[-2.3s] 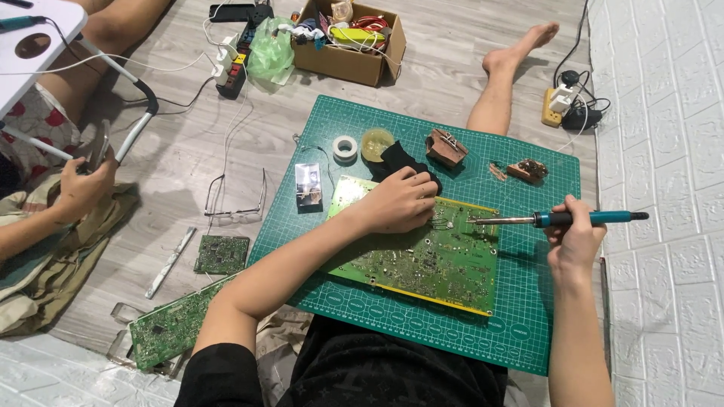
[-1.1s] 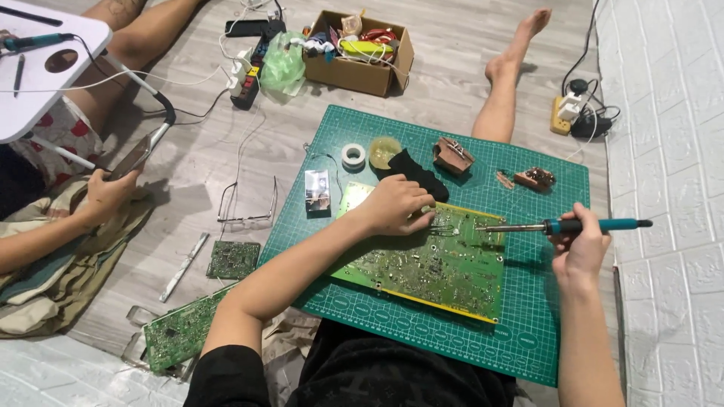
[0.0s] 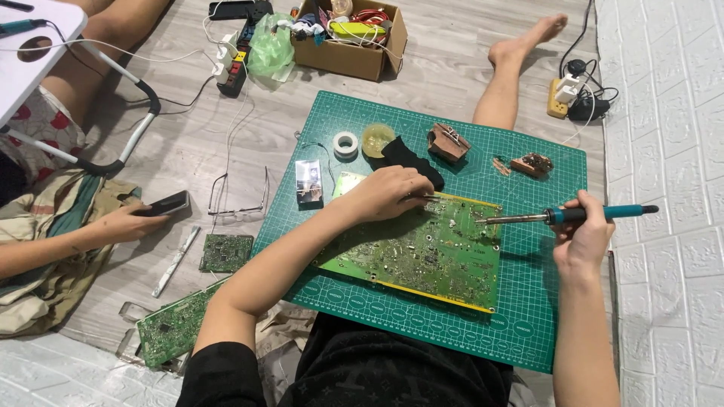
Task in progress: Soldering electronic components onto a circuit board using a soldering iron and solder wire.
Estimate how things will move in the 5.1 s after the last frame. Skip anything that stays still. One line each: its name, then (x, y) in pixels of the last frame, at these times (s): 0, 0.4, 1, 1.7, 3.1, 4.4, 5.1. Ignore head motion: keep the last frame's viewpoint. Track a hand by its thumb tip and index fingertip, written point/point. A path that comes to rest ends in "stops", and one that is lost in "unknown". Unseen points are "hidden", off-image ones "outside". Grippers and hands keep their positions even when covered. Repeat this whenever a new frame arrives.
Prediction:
teal soldering iron: (568, 215) (566, 216) (569, 215) (571, 215) (564, 221) (545, 218) (551, 218)
metal tweezers: (423, 198) (420, 201) (418, 208) (419, 208) hidden (423, 215) (424, 216)
left hand: (422, 203)/(427, 193) (418, 205)/(423, 198) (414, 210)/(416, 200) (413, 211)/(415, 201) (403, 171)/(414, 160) (422, 213)/(419, 211) (421, 214)/(420, 211)
right hand: (587, 193)/(576, 207) (587, 193)/(576, 207) (589, 193)/(578, 208) (594, 194)/(582, 207) (587, 198)/(575, 211) (555, 196)/(543, 213) (565, 197)/(554, 212)

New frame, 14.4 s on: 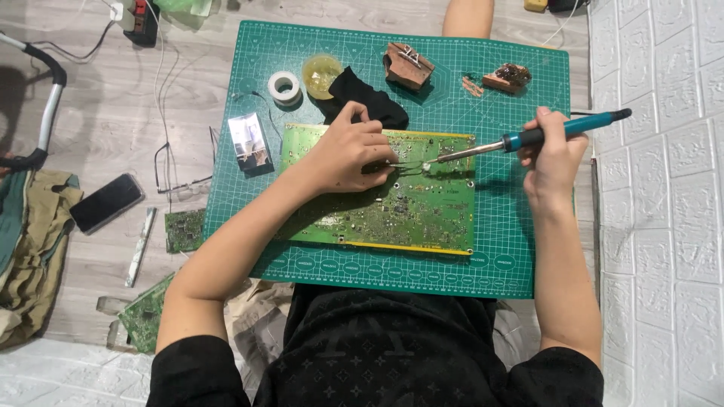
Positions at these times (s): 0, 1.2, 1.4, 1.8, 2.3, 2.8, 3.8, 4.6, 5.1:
teal soldering iron: (528, 138) (528, 137) (539, 132) (524, 97) (497, 90) (493, 89) (485, 97) stops
metal tweezers: (395, 165) (395, 161) (391, 158) (389, 158) (391, 151) (385, 154) (381, 159) stops
left hand: (394, 168)/(390, 159) (395, 164)/(392, 156) (391, 164)/(387, 154) (388, 163)/(384, 152) (387, 156)/(387, 146) (389, 153)/(401, 127) (356, 113)/(371, 98) (369, 115)/(368, 114) (356, 113)/(372, 103)
right hand: (544, 110)/(534, 130) (549, 108)/(536, 129) (561, 104)/(544, 124) (556, 93)/(533, 88) (535, 91)/(519, 93) (526, 96)/(510, 96) (518, 109)/(506, 101) (510, 119)/(498, 110) (511, 122)/(504, 112)

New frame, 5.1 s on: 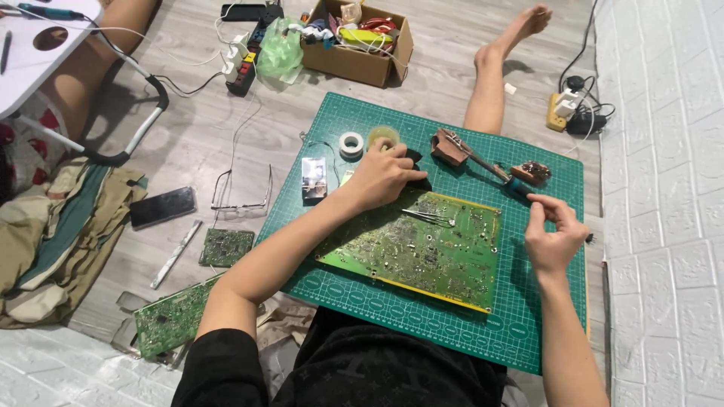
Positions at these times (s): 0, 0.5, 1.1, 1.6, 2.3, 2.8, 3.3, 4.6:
left hand: (409, 176)/(423, 172) (407, 176)/(430, 166) (494, 126)/(505, 40) (492, 103)/(514, 51) (450, 83)/(503, 38) (453, 84)/(512, 54) (475, 115)/(523, 60) (495, 131)/(522, 70)
right hand: (537, 207)/(532, 199) (558, 206)/(550, 200) (579, 146)/(535, 120) (506, 143)/(493, 94) (500, 135)/(504, 91) (492, 136)/(502, 103) (488, 140)/(505, 105) (485, 144)/(500, 108)

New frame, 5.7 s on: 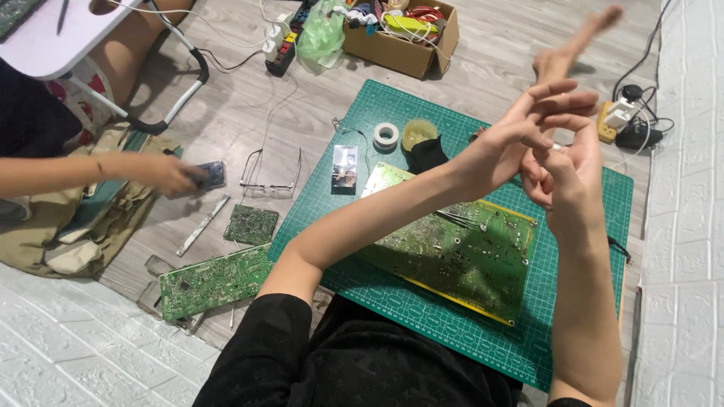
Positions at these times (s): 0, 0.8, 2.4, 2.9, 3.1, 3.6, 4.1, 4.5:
black smartphone: hidden hidden hidden hidden hidden (694, 365) outside (546, 205)
left hand: (541, 146)/(574, 83) (459, 93)/outside (428, 157)/(434, 127) (430, 165)/(436, 138) (433, 172)/(441, 157) (431, 176)/(442, 150) (439, 179)/(452, 149) (465, 227)/(493, 190)
right hand: (547, 151)/(552, 120) (618, 347)/(661, 353) unknown

